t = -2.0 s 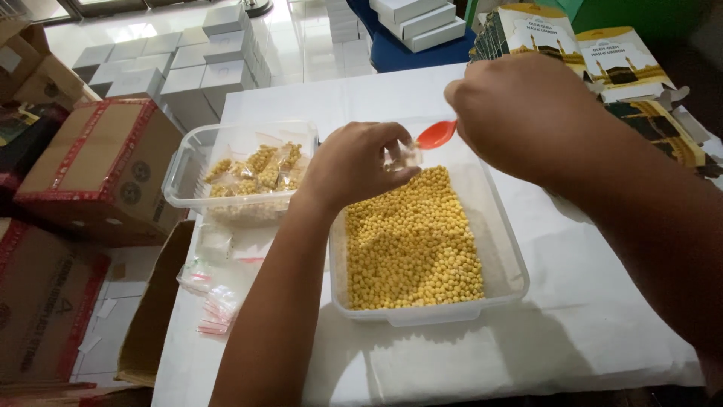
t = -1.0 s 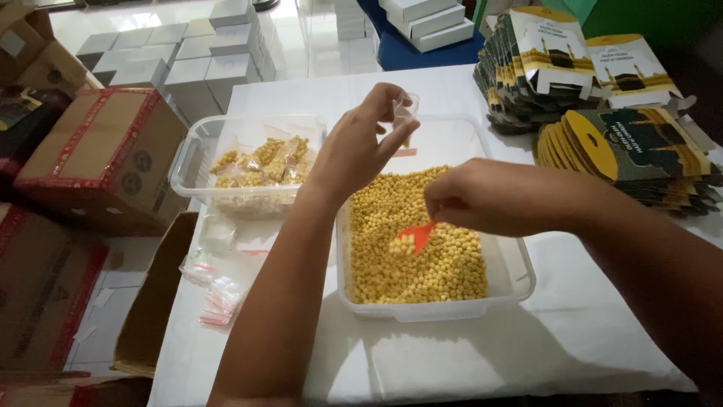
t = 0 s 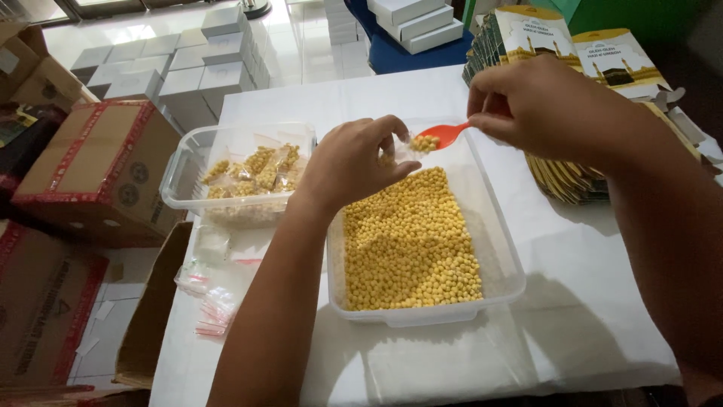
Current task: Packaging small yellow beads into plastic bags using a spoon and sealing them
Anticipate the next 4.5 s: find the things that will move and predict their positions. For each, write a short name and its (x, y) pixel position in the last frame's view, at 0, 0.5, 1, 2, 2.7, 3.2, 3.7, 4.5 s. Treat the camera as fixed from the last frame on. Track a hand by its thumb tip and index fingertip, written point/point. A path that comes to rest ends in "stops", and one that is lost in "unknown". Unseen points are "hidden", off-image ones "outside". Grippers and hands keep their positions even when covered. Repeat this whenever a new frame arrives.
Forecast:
orange plastic spoon: (450, 132) (436, 133) (435, 213) (410, 217) stops
small clear zip bag: (402, 154) (397, 157) (395, 141) (396, 138) (397, 146) (381, 135) (265, 81) hidden
left hand: (417, 172)/(403, 143) (416, 170)/(404, 151) (414, 156)/(399, 127) (384, 112)/(386, 119) (393, 117)/(387, 130) (368, 109)/(366, 116) (277, 86)/(225, 37) (279, 371)/(278, 329)
right hand: (475, 125)/(478, 126) (483, 113)/(481, 128) (439, 196)/(445, 196) (408, 109)/(405, 121) (397, 118)/(401, 128) (398, 111)/(409, 119) (405, 90)/(409, 122) (397, 106)/(409, 142)

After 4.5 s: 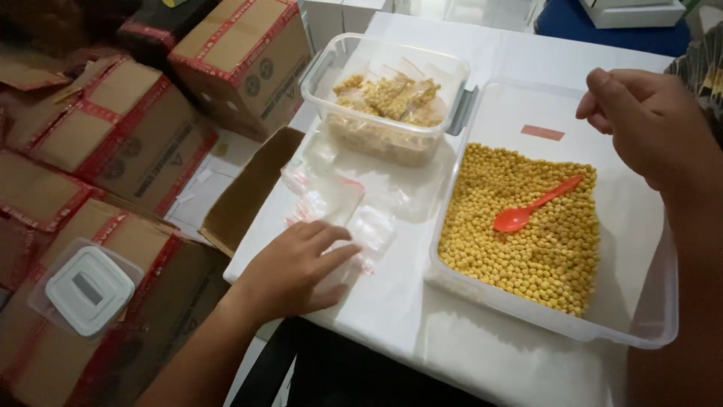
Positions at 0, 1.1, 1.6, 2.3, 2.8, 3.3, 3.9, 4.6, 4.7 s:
small clear zip bag: hidden hidden hidden hidden (403, 213) (548, 98) (571, 60) (577, 83) (580, 68)
left hand: (344, 287)/(358, 251) (331, 279)/(337, 275) (316, 209)/(323, 209) (395, 261)/(403, 223) (414, 227)/(416, 228) (539, 67)/(537, 64) (580, 63)/(581, 7) (591, 86)/(572, 77) (593, 80)/(567, 82)
right hand: (593, 70)/(581, 119) (582, 82)/(573, 125) (578, 85)/(570, 127) (555, 103)/(564, 139) (551, 108)/(564, 140) (535, 140)/(540, 118) (585, 76)/(577, 93) (573, 81)/(563, 87) (565, 94)/(557, 98)

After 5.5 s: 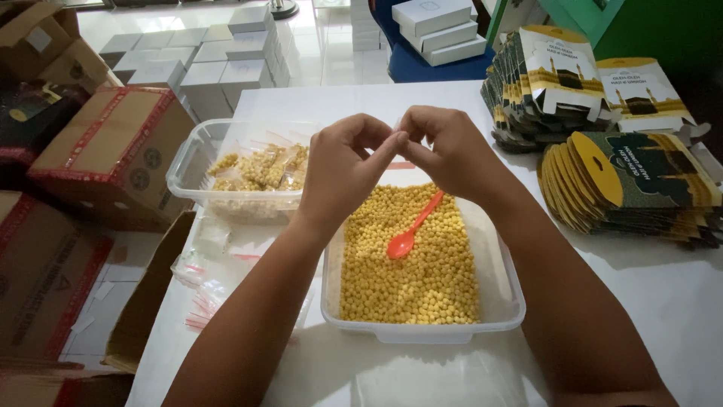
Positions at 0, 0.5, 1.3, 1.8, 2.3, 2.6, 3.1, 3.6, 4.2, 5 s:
small clear zip bag: (399, 136) (389, 135) (399, 145) (399, 142) (398, 148) (397, 151) (397, 147) (399, 155) (395, 158) (388, 151)
left hand: (411, 134)/(395, 144) (381, 123)/(391, 142) (398, 140)/(396, 164) (390, 136)/(398, 153) (397, 159)/(384, 176) (400, 155)/(388, 172) (399, 168)/(407, 121) (408, 173)/(410, 139) (403, 169)/(401, 141) (401, 156)/(394, 142)
right hand: (392, 138)/(397, 153) (391, 140)/(392, 149) (397, 138)/(407, 153) (398, 132)/(405, 147) (403, 140)/(416, 156) (393, 141)/(408, 159) (399, 141)/(405, 165) (400, 145)/(422, 163) (405, 139)/(415, 157) (424, 224)/(425, 223)

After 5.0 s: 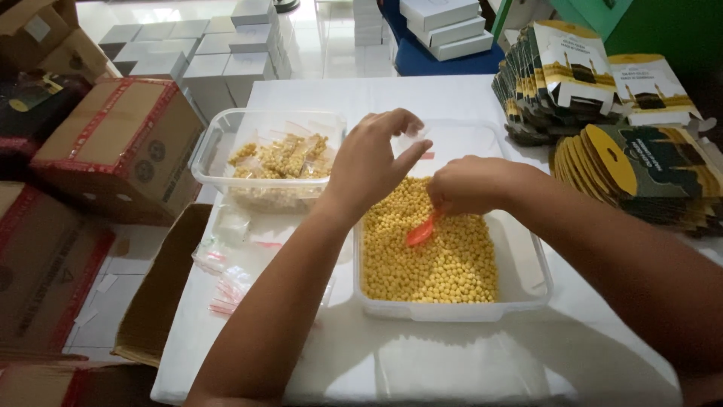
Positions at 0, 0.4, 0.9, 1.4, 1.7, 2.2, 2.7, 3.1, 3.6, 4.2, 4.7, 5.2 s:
orange plastic spoon: (427, 227) (409, 205) (411, 225) (438, 208) (486, 156) (479, 142) (486, 128) (430, 231) (424, 264) (492, 168) (488, 137) (479, 132)
small clear zip bag: (413, 138) (412, 141) (414, 142) (416, 144) (417, 151) (423, 158) (421, 150) (415, 133) (418, 132) (421, 150) (423, 158) (427, 156)
left hand: (427, 142)/(419, 129) (431, 147)/(423, 131) (429, 151)/(424, 133) (428, 152)/(425, 131) (436, 162)/(433, 138) (440, 175)/(438, 150) (438, 162)/(429, 147) (434, 138)/(424, 123) (435, 136)/(428, 121) (438, 156)/(434, 142) (441, 172)/(439, 152) (447, 173)/(438, 150)
right hand: (442, 212)/(442, 211) (435, 185)/(434, 192) (423, 212)/(437, 209) (454, 192)/(464, 193) (504, 150)/(527, 156) (493, 136)/(519, 139) (515, 120)/(526, 118) (444, 206)/(444, 215) (434, 240)/(436, 254) (511, 160)/(511, 165) (509, 126)/(513, 135) (498, 113)/(507, 124)

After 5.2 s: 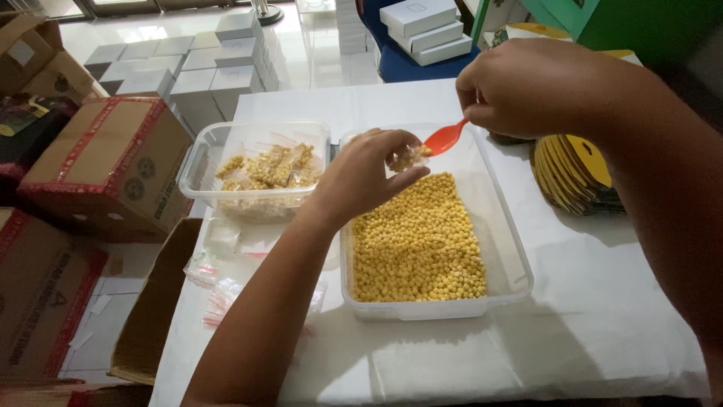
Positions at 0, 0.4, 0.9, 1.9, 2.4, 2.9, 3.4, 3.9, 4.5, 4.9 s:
orange plastic spoon: (452, 132) (426, 144) (450, 131) (416, 237) (466, 135) (457, 140) (458, 139) (465, 132) (405, 223) (405, 223)
small clear zip bag: (407, 157) (404, 159) (402, 154) (398, 143) (404, 153) (408, 160) (412, 160) (406, 162) (402, 163) (400, 152)
left hand: (427, 173)/(418, 151) (426, 169)/(409, 162) (418, 151)/(413, 135) (410, 140)/(407, 121) (417, 161)/(413, 144) (421, 172)/(418, 153) (423, 175)/(419, 151) (424, 163)/(412, 147) (416, 166)/(409, 137) (413, 158)/(402, 122)
right hand: (471, 113)/(481, 123) (468, 117)/(468, 127) (477, 112)/(497, 116) (431, 219)/(437, 229) (494, 126)/(497, 129) (479, 129)/(483, 135) (482, 126)/(489, 133) (489, 126)/(495, 130) (422, 167)/(424, 163) (410, 135)/(412, 147)

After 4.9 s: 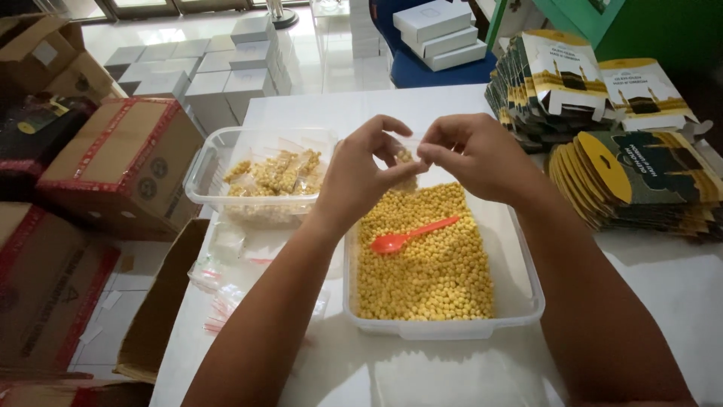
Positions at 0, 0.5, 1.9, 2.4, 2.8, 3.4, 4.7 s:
small clear zip bag: (408, 165) (418, 165) (410, 160) (396, 143) hidden hidden hidden
small clear zip bag: hidden hidden hidden hidden hidden (292, 327) (412, 160)
left hand: (421, 172)/(411, 135) (417, 147)/(414, 144) (400, 138)/(399, 147) (412, 147)/(395, 113) (297, 123)/(239, 78) (299, 388)/(298, 341) (409, 159)/(413, 160)
right hand: (418, 148)/(421, 160) (423, 141)/(427, 148) (421, 143)/(426, 148) (434, 120)/(432, 126) (430, 122)/(433, 139) (428, 129)/(432, 142) (412, 156)/(416, 147)

